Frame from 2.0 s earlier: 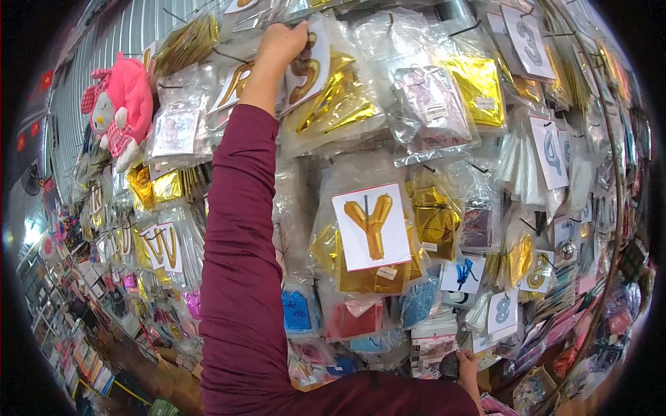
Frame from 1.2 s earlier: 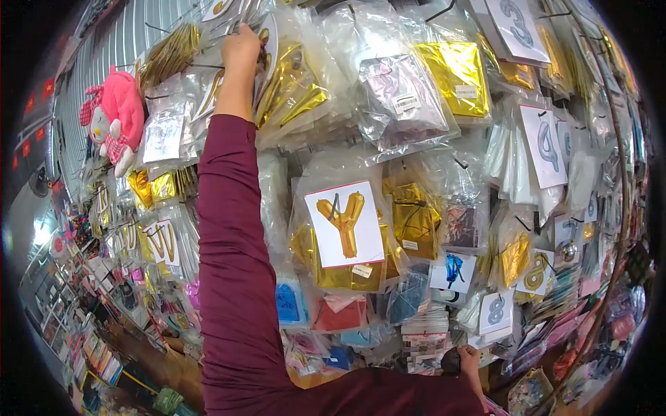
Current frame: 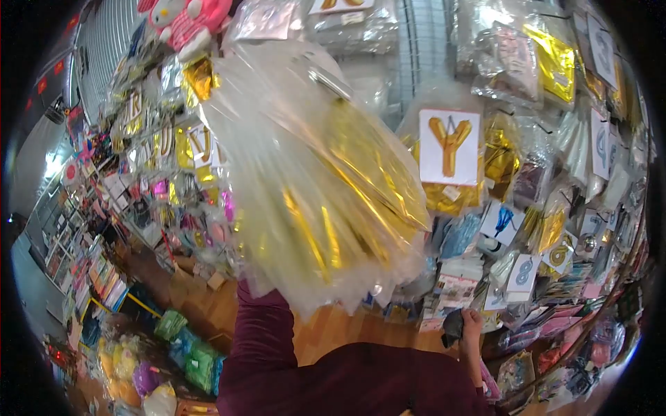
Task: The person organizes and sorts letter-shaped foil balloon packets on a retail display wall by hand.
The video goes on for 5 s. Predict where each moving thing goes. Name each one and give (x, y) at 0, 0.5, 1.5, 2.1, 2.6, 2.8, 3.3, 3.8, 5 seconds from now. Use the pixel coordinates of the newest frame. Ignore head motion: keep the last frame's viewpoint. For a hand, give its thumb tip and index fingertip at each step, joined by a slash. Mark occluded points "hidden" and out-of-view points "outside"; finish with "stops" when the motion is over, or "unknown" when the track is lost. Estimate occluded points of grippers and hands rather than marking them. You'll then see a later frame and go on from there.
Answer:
bundle of gold S balloon packets: (317, 172) (314, 282) (356, 351) (344, 352) (334, 356) (337, 356) (352, 357) (357, 324) (355, 323)
gray cleaning cloth: (453, 327) (412, 313) hidden hidden hidden hidden hidden (408, 314) (382, 309)
left hand: (250, 109)/(282, 113) (255, 245)/(280, 253) (352, 345)/(354, 309) (348, 347)/(362, 307) (340, 353)/(355, 320) (343, 349)/(351, 318) (350, 341)/(355, 326) (344, 311)/(342, 306) (338, 314)/(357, 312)
right hand: (464, 310)/(462, 316) (420, 300)/(421, 298) (384, 330)/(386, 307) (367, 318)/(361, 310) (350, 323)/(347, 311) (354, 321)/(346, 314) (364, 322)/(362, 322) (418, 309)/(421, 302) (367, 317)/(375, 295)

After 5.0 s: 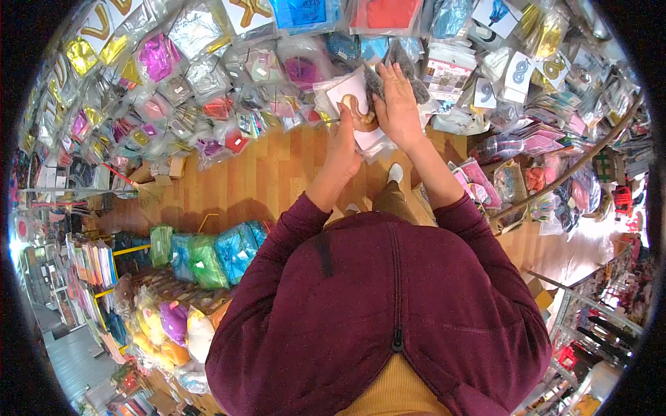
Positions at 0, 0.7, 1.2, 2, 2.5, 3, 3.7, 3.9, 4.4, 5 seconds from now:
bundle of gold S balloon packets: (362, 112) (359, 107) (357, 104) (343, 93) (342, 95) (331, 120) (365, 117) (374, 115) (398, 108) (423, 102)
gray cleaning cloth: (395, 85) (361, 89) (340, 85) (342, 127) (353, 109) (433, 122) (369, 128) (372, 124) (387, 110) (405, 109)
left hand: (339, 104)/(359, 100) (321, 107)/(342, 102) (306, 106)/(329, 99) (293, 103)/(331, 100) (295, 105)/(336, 95) (292, 127)/(313, 120) (333, 120)/(356, 112) (340, 118)/(365, 109) (359, 115)/(380, 113) (380, 103)/(403, 105)
right hand: (377, 100)/(382, 68) (355, 112)/(350, 78) (336, 113)/(322, 78) (345, 162)/(334, 130) (355, 137)/(343, 103) (455, 114)/(444, 103) (391, 111)/(392, 90) (387, 128)/(390, 93) (389, 137)/(386, 108) (411, 138)/(407, 110)

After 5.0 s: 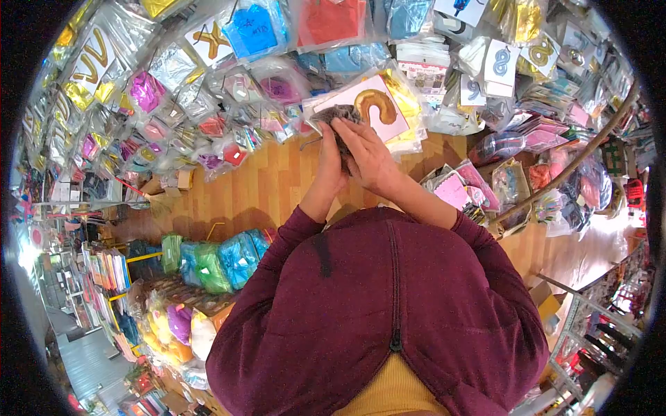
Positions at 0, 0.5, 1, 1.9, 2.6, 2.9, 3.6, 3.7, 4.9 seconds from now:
bundle of gold S balloon packets: (366, 114) (365, 122) (354, 120) (351, 125) (359, 131) (357, 136) (350, 142) (350, 142) (358, 133)
gray cleaning cloth: (338, 127) (401, 101) (432, 127) (368, 173) (389, 176) (385, 178) (382, 178) (381, 185) (394, 173)
left hand: (317, 123)/(348, 119) (328, 121)/(355, 115) (331, 117)/(327, 111) (351, 135)/(326, 95) (334, 115)/(337, 104) (335, 119)/(338, 105) (333, 111)/(329, 115) (333, 108)/(327, 118) (317, 121)/(330, 105)
right hand: (349, 155)/(338, 128) (409, 106)/(406, 92) (445, 121)/(439, 116) (360, 147)/(354, 155) (386, 156)/(393, 162) (385, 157)/(390, 164) (379, 158)/(386, 162) (376, 161)/(382, 166) (386, 140)/(382, 152)

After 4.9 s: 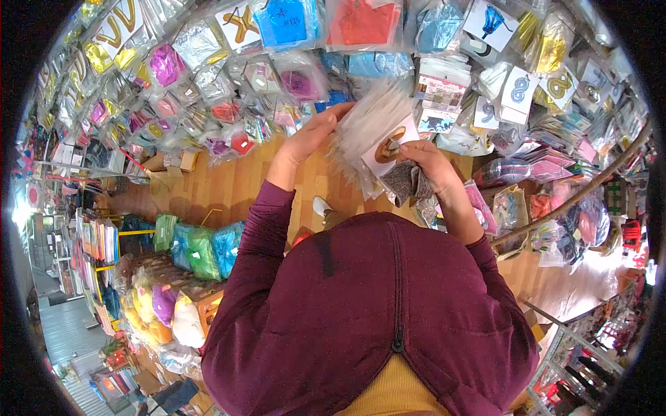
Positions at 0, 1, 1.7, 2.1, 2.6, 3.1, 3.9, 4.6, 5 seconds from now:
bundle of gold S balloon packets: (377, 137) (377, 151) (374, 154) (374, 155) (374, 157) (375, 151) (380, 159) (382, 150) (379, 140)
gray cleaning cloth: (406, 182) (391, 191) (392, 197) (389, 198) (399, 196) (391, 192) (392, 196) (425, 184) (422, 173)
left hand: (340, 119)/(352, 106) (371, 158)/(364, 107) (371, 164)/(356, 121) (368, 163)/(359, 121) (366, 157)/(351, 119) (385, 156)/(353, 110) (372, 154)/(362, 139) (351, 136)/(358, 114) (361, 129)/(361, 107)
right hand: (402, 148)/(396, 159) (380, 161)/(381, 168) (377, 171)/(383, 174) (377, 175)/(387, 176) (387, 169)/(386, 177) (381, 165)/(375, 163) (381, 172)/(385, 171) (408, 152)/(405, 158) (405, 140)/(400, 147)

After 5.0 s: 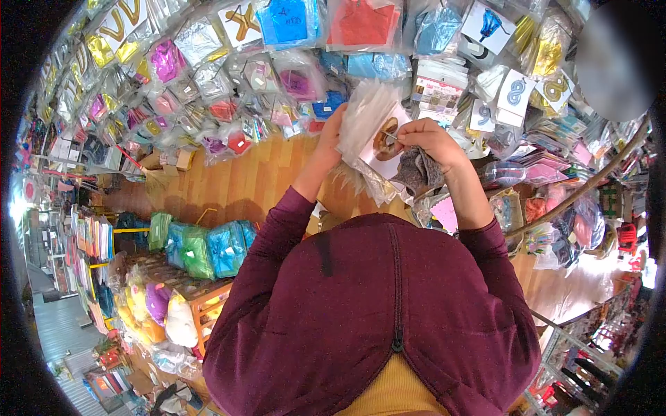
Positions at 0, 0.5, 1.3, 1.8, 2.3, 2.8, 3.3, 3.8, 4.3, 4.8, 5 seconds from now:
bundle of gold S balloon packets: (377, 137) (372, 125) (360, 117) (392, 114) (382, 106) (390, 104) (395, 134) (397, 157) (398, 142) (403, 120) (386, 127)
gray cleaning cloth: (418, 171) (442, 156) (410, 156) (415, 150) (408, 139) (447, 135) (415, 141) (391, 167) (464, 134) (400, 99) (419, 93)
left hand: (359, 127)/(360, 105) (349, 115)/(350, 95) (337, 116)/(340, 102) (366, 124)/(369, 109) (359, 121)/(364, 104) (356, 106)/(366, 93) (353, 93)/(382, 101) (388, 136)/(390, 134) (369, 141)/(375, 134) (365, 127)/(377, 121) (359, 130)/(370, 123)
right hand: (402, 137)/(397, 145) (452, 116)/(439, 126) (414, 161)/(416, 145) (424, 131)/(425, 112) (413, 126)/(411, 106) (454, 114)/(453, 98) (425, 113)/(421, 114) (388, 144)/(392, 141) (496, 117)/(490, 111) (402, 132)/(402, 110) (427, 114)/(423, 98)

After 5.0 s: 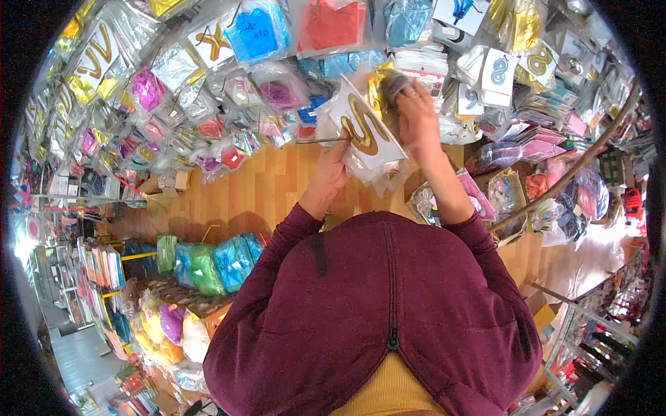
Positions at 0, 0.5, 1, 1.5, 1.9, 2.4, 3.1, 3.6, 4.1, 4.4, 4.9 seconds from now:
bundle of gold S balloon packets: (366, 127) (375, 125) (357, 126) (361, 113) (365, 118) (357, 121) (353, 118) (349, 116) (366, 112) (365, 113) (362, 116)
gray cleaning cloth: (394, 88) (452, 77) (386, 88) (451, 118) (446, 94) (420, 120) (370, 141) hidden hidden hidden (432, 106)
left hand: (340, 134)/(350, 125) (344, 127)/(349, 119) (332, 134)/(342, 124) (308, 136)/(325, 127) (310, 136)/(323, 124) (313, 135)/(320, 124) unknown
right hand: (406, 109)/(399, 93) (457, 86)/(459, 74) (401, 104)/(396, 88) (451, 99)/(443, 101) (447, 91)/(449, 91) (409, 103)/(413, 102) (393, 134)/(391, 126) (342, 129)/(338, 99) (389, 101)/(391, 82) (421, 99)/(413, 95) (426, 99)/(429, 99)

